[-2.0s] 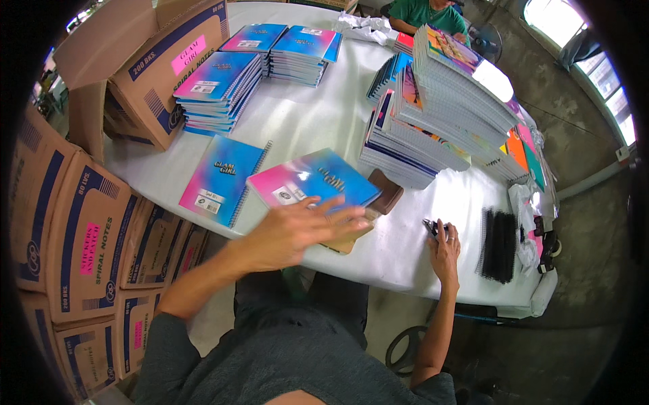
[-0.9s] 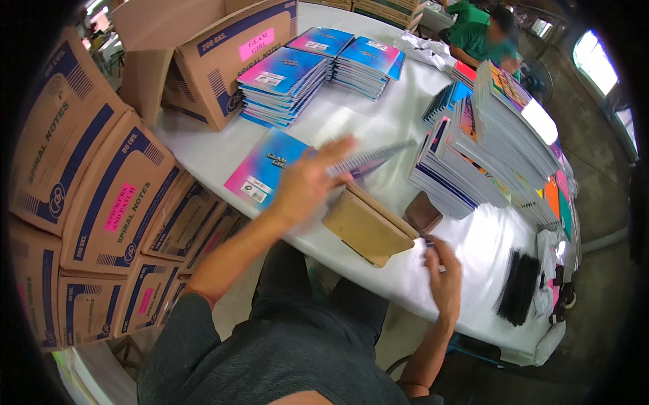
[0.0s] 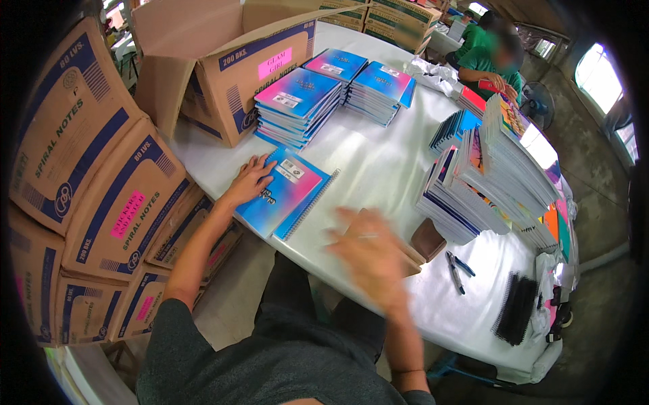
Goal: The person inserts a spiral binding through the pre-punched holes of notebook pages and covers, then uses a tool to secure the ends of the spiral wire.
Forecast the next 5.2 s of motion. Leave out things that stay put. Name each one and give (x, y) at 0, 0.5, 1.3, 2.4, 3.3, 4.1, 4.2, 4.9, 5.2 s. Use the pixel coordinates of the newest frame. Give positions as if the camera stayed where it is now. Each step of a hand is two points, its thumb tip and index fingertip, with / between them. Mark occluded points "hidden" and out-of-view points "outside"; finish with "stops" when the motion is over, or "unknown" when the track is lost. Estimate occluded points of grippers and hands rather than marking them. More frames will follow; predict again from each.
blue and pink spiral notebook: hidden (530, 140) (540, 170) (394, 244) (386, 240) (383, 236) (383, 236) (392, 242) (390, 240)
brown rubber pad: (428, 240) (428, 240) (428, 240) (428, 240) (428, 240) (428, 240) (428, 240) (429, 237) (464, 280)
black spiral coil: hidden hidden hidden (514, 287) (459, 282) (453, 284) (451, 283) (450, 292) (457, 288)
left hand: (270, 178)/(273, 160) (289, 172)/(295, 151) (497, 150)/(469, 94) (341, 208)/(329, 162) (435, 276)/(451, 258) (433, 275)/(449, 259) (432, 276)/(449, 259) (434, 300)/(459, 269) (431, 284)/(471, 241)
right hand: (351, 241)/(351, 225) (567, 190)/(559, 198) (574, 206)/(577, 210) (501, 278)/(512, 280) (454, 282)/(455, 272) (446, 288)/(449, 279) (445, 290)/(447, 280) (430, 255)/(433, 240) (470, 284)/(451, 262)

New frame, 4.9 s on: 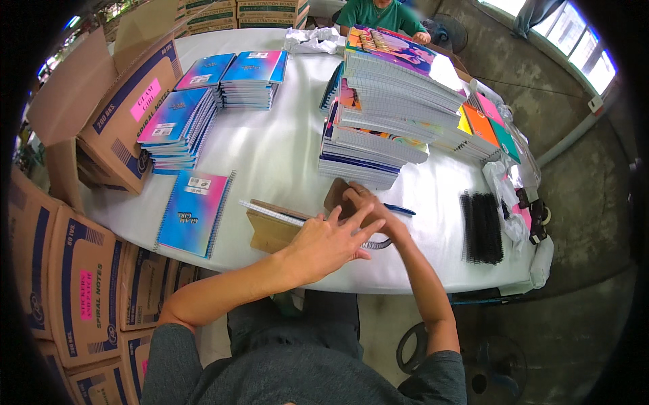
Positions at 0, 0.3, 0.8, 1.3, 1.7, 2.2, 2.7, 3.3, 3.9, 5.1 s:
blue and pink spiral notebook: (296, 220) (289, 219) (292, 217) (294, 217) (299, 219) (305, 218) (307, 218) (304, 221) (310, 219) (306, 215)
brown rubber pad: (341, 196) (380, 226) (374, 222) (371, 221) (362, 210) (362, 208) (354, 209) (329, 202) (343, 193) (336, 233)
black spiral coil: (375, 244) (378, 238) (373, 232) (375, 236) (372, 229) (372, 228) (372, 228) (367, 228) (356, 224) (316, 209)
left hand: (362, 259)/(373, 217) (351, 244)/(366, 185) (346, 235)/(360, 174) (341, 235)/(353, 174) (336, 235)/(349, 176) (330, 233)/(340, 172) (320, 230)/(330, 168) (315, 229)/(323, 165) (309, 226)/(310, 164) (298, 222)/(305, 186)
right hand: (352, 213)/(347, 197) (389, 228)/(362, 213) (386, 221)/(362, 211) (375, 224)/(358, 215) (398, 217)/(365, 211) (358, 221)/(341, 211) (368, 209)/(336, 203) (346, 203)/(333, 199) (346, 198)/(326, 189) (354, 266)/(334, 220)

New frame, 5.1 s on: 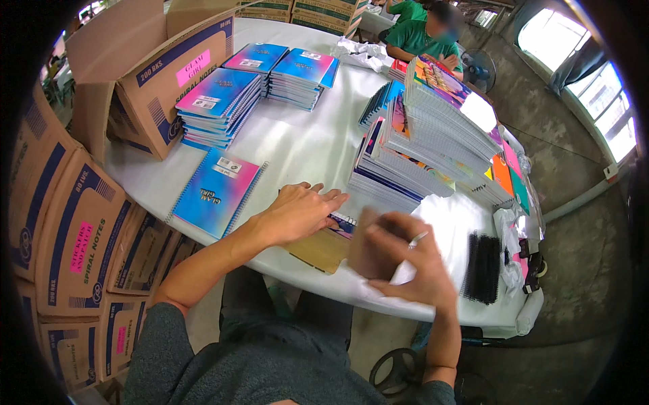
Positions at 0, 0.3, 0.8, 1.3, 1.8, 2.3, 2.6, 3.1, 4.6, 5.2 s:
brown rubber pad: (373, 246) (363, 228) (358, 215) (353, 209) (345, 200) (345, 200) (346, 204) (342, 209) (331, 190) (319, 196)
black spiral coil: (350, 220) (381, 248) (378, 242) (377, 239) (363, 226) (373, 245) (378, 245) (369, 236) (355, 222) (347, 223)
left hand: (330, 227)/(345, 195) (334, 237)/(353, 188) (338, 237)/(350, 175) (333, 229)/(344, 174) (318, 222)/(333, 198) (322, 234)/(344, 211) (327, 236)/(351, 206) (320, 225)/(330, 169) (302, 203)/(296, 164) (303, 206)/(298, 171)
right hand: (379, 280)/(374, 235) (381, 239)/(366, 220) (372, 230)/(361, 216) (357, 219)/(352, 206) (341, 225)/(347, 216) (367, 212)/(361, 197) (351, 227)/(344, 204) (357, 210)/(343, 201) (332, 189)/(324, 186) (320, 193)/(317, 191)

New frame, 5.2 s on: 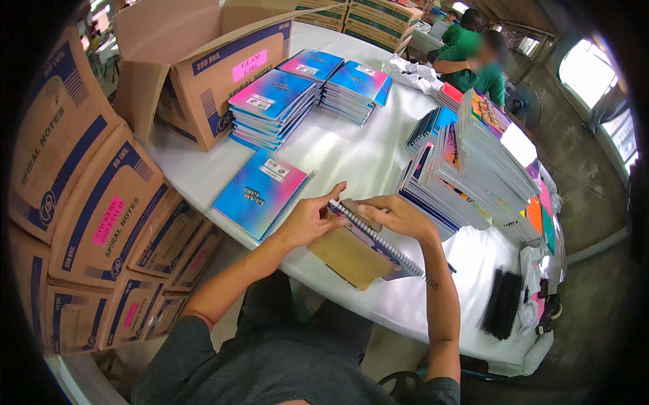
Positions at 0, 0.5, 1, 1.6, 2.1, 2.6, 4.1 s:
blue and pink spiral notebook: (370, 241) (367, 238) (393, 210) (366, 218) (322, 195) (270, 190) (286, 192)
blue and pink spiral notebook: (502, 126) (502, 126) (502, 126) (502, 126) (502, 126) (502, 126) (512, 135)
blue-handled pliers: hidden hidden (436, 265) (379, 291) (428, 258) (434, 272) (434, 272)
brown rubber pad: (363, 214) (368, 204) hidden hidden (377, 219) stops
black spiral coil: (384, 243) (380, 236) (397, 227) (388, 238) (331, 163) (292, 209) hidden
left hand: (343, 220)/(341, 184) (338, 209)/(343, 187) (354, 250)/(386, 221) (369, 264)/(388, 237) (311, 191)/(317, 154) (260, 250)/(272, 210) (511, 171)/(544, 161)
right hand: (363, 210)/(358, 207) (366, 203)/(363, 197) (426, 272)/(441, 254) (369, 299)/(382, 278) (424, 269)/(426, 257) (564, 221)/(563, 212) (537, 158)/(529, 173)

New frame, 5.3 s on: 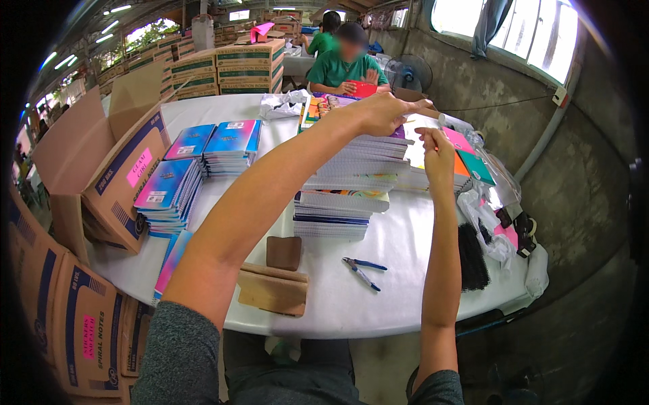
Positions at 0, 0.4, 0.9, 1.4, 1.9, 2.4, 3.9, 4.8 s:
blue and pink spiral notebook: (367, 113) (371, 97) (296, 244) (297, 259) (279, 275) (276, 275) (265, 272) (269, 273)
black spiral coil: hidden hidden hidden hidden hidden (444, 246) (365, 279) (369, 279)
left hand: (403, 122)/(429, 103) (389, 90)/(356, 37) (247, 242)/(254, 233) (261, 260)/(276, 239) (260, 286)/(238, 246) (210, 269)/(183, 238) (319, 289)/(330, 260) (323, 290)/(332, 257)
right hand: (425, 127)/(417, 126) (395, 99)/(408, 100) (336, 267)/(343, 251) (330, 283)/(335, 278) (298, 306)/(319, 275) (442, 243)/(443, 243) (347, 285)/(333, 280) (335, 287)/(341, 279)

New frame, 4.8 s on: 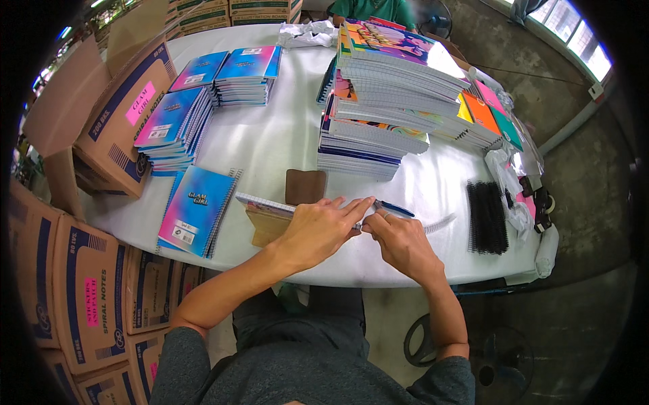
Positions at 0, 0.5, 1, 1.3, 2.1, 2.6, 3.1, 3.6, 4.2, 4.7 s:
blue and pink spiral notebook: (290, 213) (289, 217) (297, 212) (292, 213) (307, 214) (317, 216) (319, 216) (312, 207) (316, 207) (257, 157)
brown rubber pad: (305, 187) (305, 187) (332, 184) (365, 205) (364, 198) (351, 195) (323, 194) (309, 188) (294, 183) (314, 197)
black spiral coil: (406, 229) (387, 241) (386, 240) (379, 223) (371, 220) (357, 217) (349, 216) (325, 207) (310, 203) (240, 136)
left hand: (352, 236)/(366, 199) (352, 246)/(360, 214) (356, 246)/(372, 193) (351, 234)/(353, 167) (330, 228)/(333, 162) (314, 222)/(317, 157) (302, 215)/(303, 152) (278, 206)/(257, 152) (274, 201)/(260, 164) (176, 138)/(189, 106)
right hand: (367, 234)/(375, 225) (365, 240)/(367, 238) (337, 201)/(323, 183) (370, 216)/(351, 206) (369, 205)/(343, 197) (384, 191)/(343, 187) (339, 191)/(314, 190) (310, 184)/(297, 187) (304, 179)/(282, 179) (355, 212)/(362, 180)

